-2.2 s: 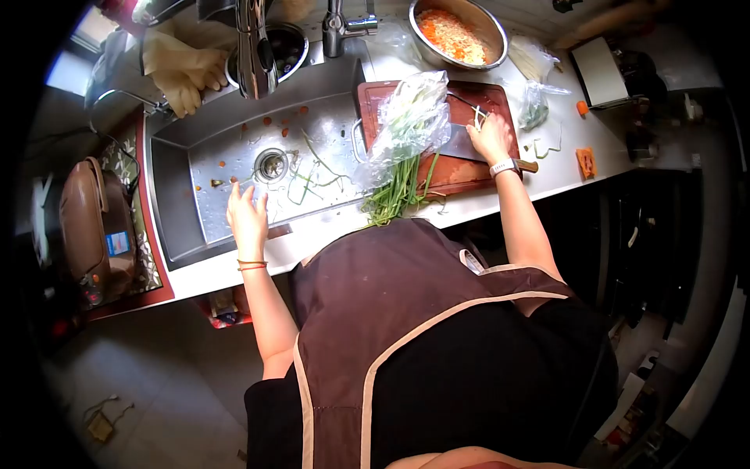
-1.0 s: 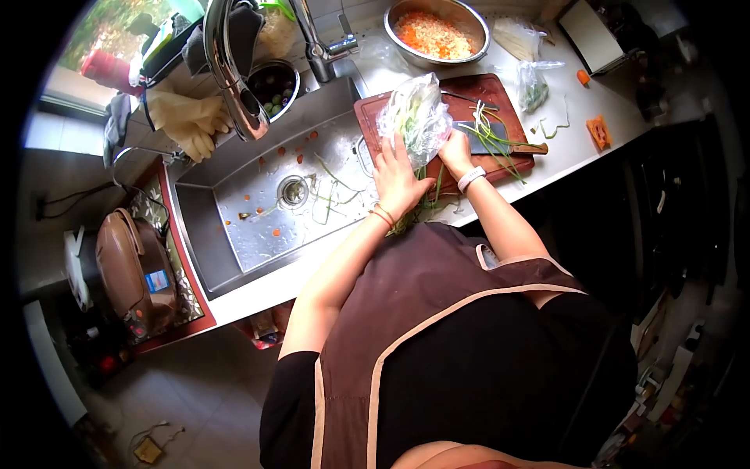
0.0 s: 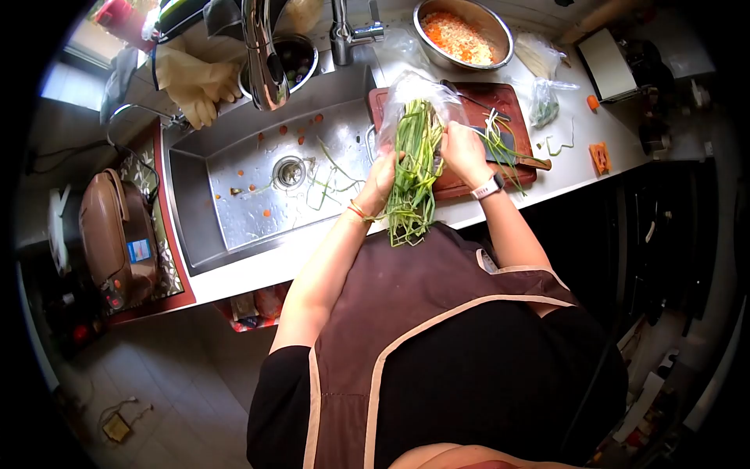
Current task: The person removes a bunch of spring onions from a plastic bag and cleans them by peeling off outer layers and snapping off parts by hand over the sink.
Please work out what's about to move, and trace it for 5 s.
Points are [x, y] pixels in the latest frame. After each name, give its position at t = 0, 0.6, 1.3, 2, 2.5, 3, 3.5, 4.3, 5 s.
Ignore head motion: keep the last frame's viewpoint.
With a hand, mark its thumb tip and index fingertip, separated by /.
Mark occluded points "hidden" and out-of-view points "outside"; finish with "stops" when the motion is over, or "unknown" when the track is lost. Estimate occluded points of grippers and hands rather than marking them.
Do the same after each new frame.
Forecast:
bunch of spring onions with roots: hidden hidden hidden hidden hidden [426, 173] [451, 166] [299, 210] [311, 209]
left hand: [398, 149]/[409, 147] [399, 146]/[408, 144] [420, 150]/[420, 141] [424, 152]/[416, 137] [386, 157]/[390, 136] [403, 156]/[406, 136] [410, 156]/[419, 136] [278, 231]/[293, 201] [240, 218]/[243, 207]
right hand: [442, 133]/[446, 137] [425, 125]/[430, 134] [430, 132]/[429, 136] [441, 143]/[436, 143] [425, 153]/[435, 161] [434, 137]/[432, 138] [447, 131]/[439, 137] [302, 191]/[296, 213] [297, 206]/[298, 215]

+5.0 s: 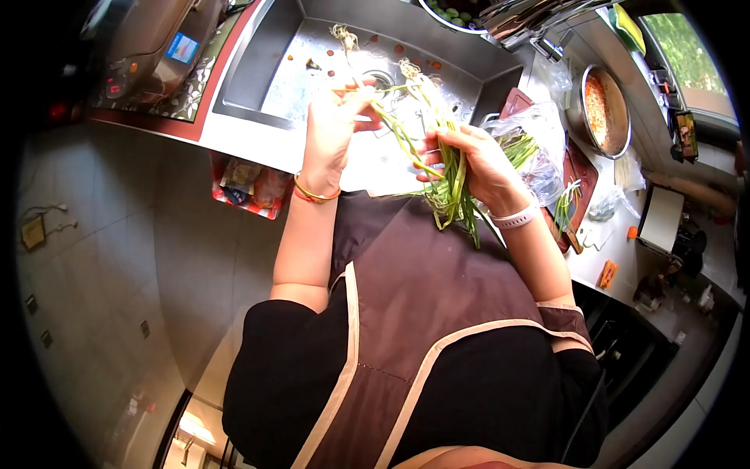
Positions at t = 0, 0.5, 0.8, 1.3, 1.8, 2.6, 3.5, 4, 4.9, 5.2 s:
bunch of spring onions with roots: [449, 143] [462, 143] [460, 142] [475, 150] [480, 153] [494, 168] [487, 160] [476, 148] [489, 143] [484, 146]
left hand: [369, 90]/[374, 82] [405, 103]/[401, 96] [443, 140]/[439, 110] [379, 86]/[374, 66] [360, 58]/[365, 54] [426, 112]/[439, 102] [396, 103]/[395, 83] [446, 102]/[450, 115] [437, 157]/[437, 152] [437, 177]/[434, 171]
right hand: [440, 129]/[427, 136] [448, 129]/[447, 134] [444, 143]/[442, 141] [461, 151]/[458, 158] [469, 148]/[465, 154] [489, 150]/[485, 153] [477, 146]/[467, 147] [466, 145]/[447, 138] [479, 148]/[461, 142] [471, 152]/[466, 152]

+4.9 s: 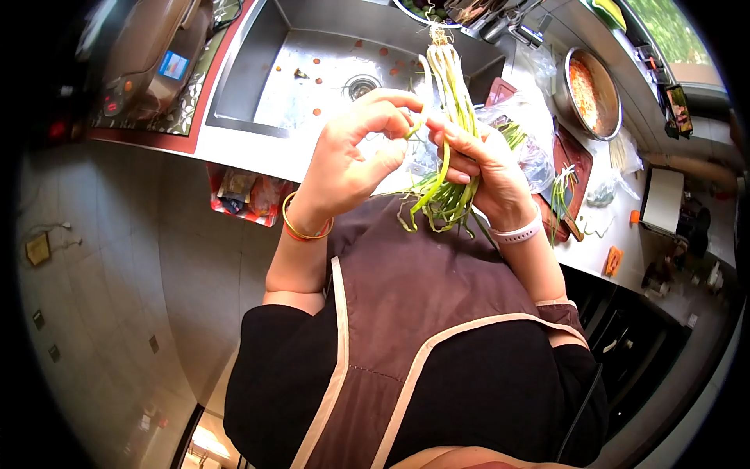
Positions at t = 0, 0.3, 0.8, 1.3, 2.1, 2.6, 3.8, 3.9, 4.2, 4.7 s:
bunch of spring onions with roots: [457, 123] [453, 127] [453, 130] [446, 130] [526, 130] [501, 137] [474, 133] [459, 135] [460, 139] [466, 157]
left hand: [403, 140]/[403, 136] [408, 161]/[405, 156] [399, 131]/[399, 126] [404, 116]/[401, 114] [408, 91]/[406, 97] [404, 102]/[398, 93] [448, 92]/[444, 102] [446, 112]/[444, 124] [423, 117]/[417, 127] [341, 97]/[343, 104]
right hand: [447, 128]/[430, 126] [440, 133]/[437, 136] [434, 141]/[431, 143] [428, 144]/[427, 148] [505, 121]/[502, 119] [482, 135]/[476, 136] [475, 121]/[453, 120] [458, 124]/[436, 127] [456, 127]/[441, 136] [454, 136]/[453, 142]

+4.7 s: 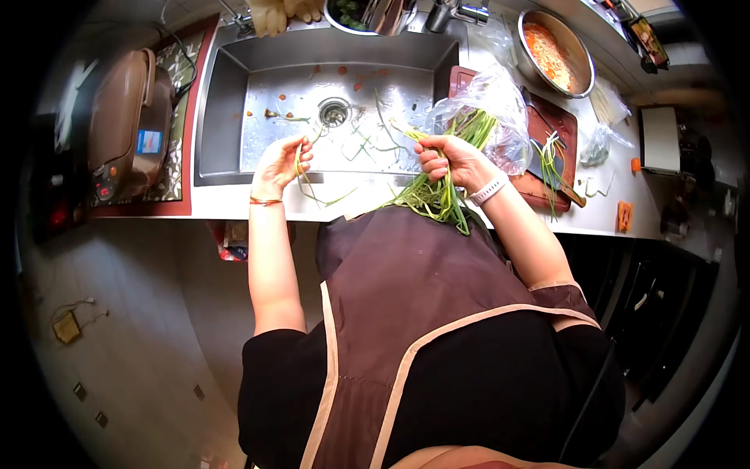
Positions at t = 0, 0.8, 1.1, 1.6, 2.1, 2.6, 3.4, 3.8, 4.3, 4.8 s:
bunch of spring onions with roots: [436, 158] [409, 147] [415, 146] [418, 144] [407, 148] [416, 145] [431, 138] [443, 131] [450, 130] [416, 141]
left hand: [303, 134]/[306, 139] [369, 164]/[373, 162] [348, 161]/[362, 152] [295, 151]/[290, 134] [363, 167]/[367, 160] [363, 174]/[358, 169] [351, 168]/[354, 168] [283, 140]/[277, 140] [245, 182]/[243, 187] [232, 201]/[232, 198]
right hand: [418, 141]/[419, 147] [387, 169]/[382, 166] [393, 170]/[390, 171] [403, 172]/[400, 174] [404, 169]/[392, 179] [399, 172]/[392, 176] [408, 167]/[402, 170] [424, 152]/[419, 158] [432, 151]/[423, 154] [407, 165]/[393, 175]

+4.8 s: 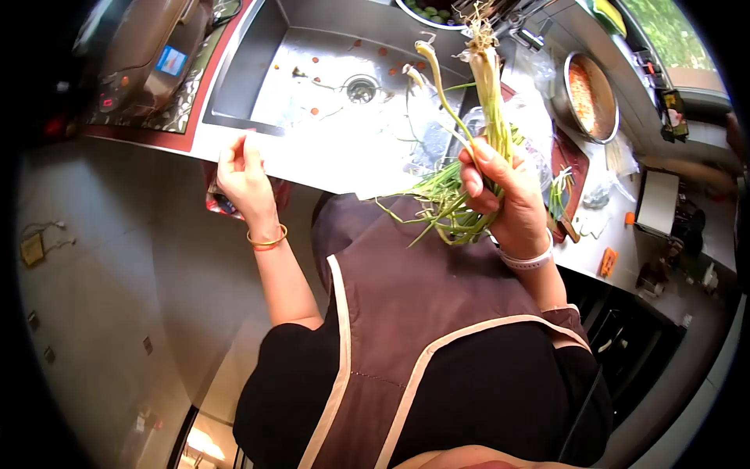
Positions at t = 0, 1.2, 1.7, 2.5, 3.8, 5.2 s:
bunch of spring onions with roots: [497, 129] [512, 147] [523, 144] [511, 143] [538, 118] [531, 112]
single trimmed spring onion: hidden hidden hidden hidden [503, 81] [412, 61]
left hand: [253, 140]/[255, 137] [417, 104]/[423, 99] [394, 116]/[404, 108] [407, 118]/[422, 111] [223, 150]/[213, 143] [457, 64]/[468, 75]
right hand: [484, 148]/[462, 155] [489, 153]/[475, 162] [499, 146]/[488, 157] [487, 151]/[482, 163] [539, 107]/[507, 105] [493, 129]/[483, 120]

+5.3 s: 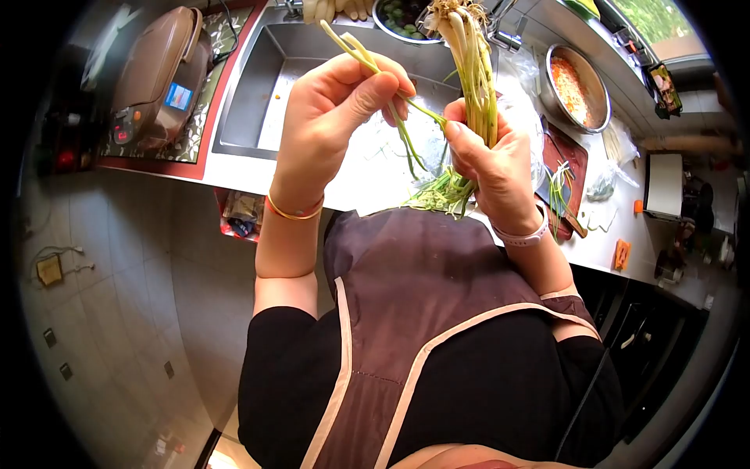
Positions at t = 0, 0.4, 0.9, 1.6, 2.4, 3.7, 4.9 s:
bunch of spring onions with roots: [480, 103] [486, 105] [433, 103] [431, 104] [460, 85] [400, 122] [383, 115]
single trimmed spring onion: [381, 80] [265, 43] [336, 32] [328, 62] [539, 190] stops
left hand: [390, 81]/[408, 84] [257, 37]/[279, 34] [325, 23]/[346, 19] [344, 40]/[355, 31] [552, 122]/[557, 113] [411, 122]/[417, 119] [393, 111]/[395, 98]
right hand: [445, 126]/[442, 122] [446, 119]/[445, 113] [403, 118]/[396, 96] [420, 113]/[421, 106] [470, 118]/[447, 112] [410, 123]/[404, 126] [394, 145]/[396, 149]

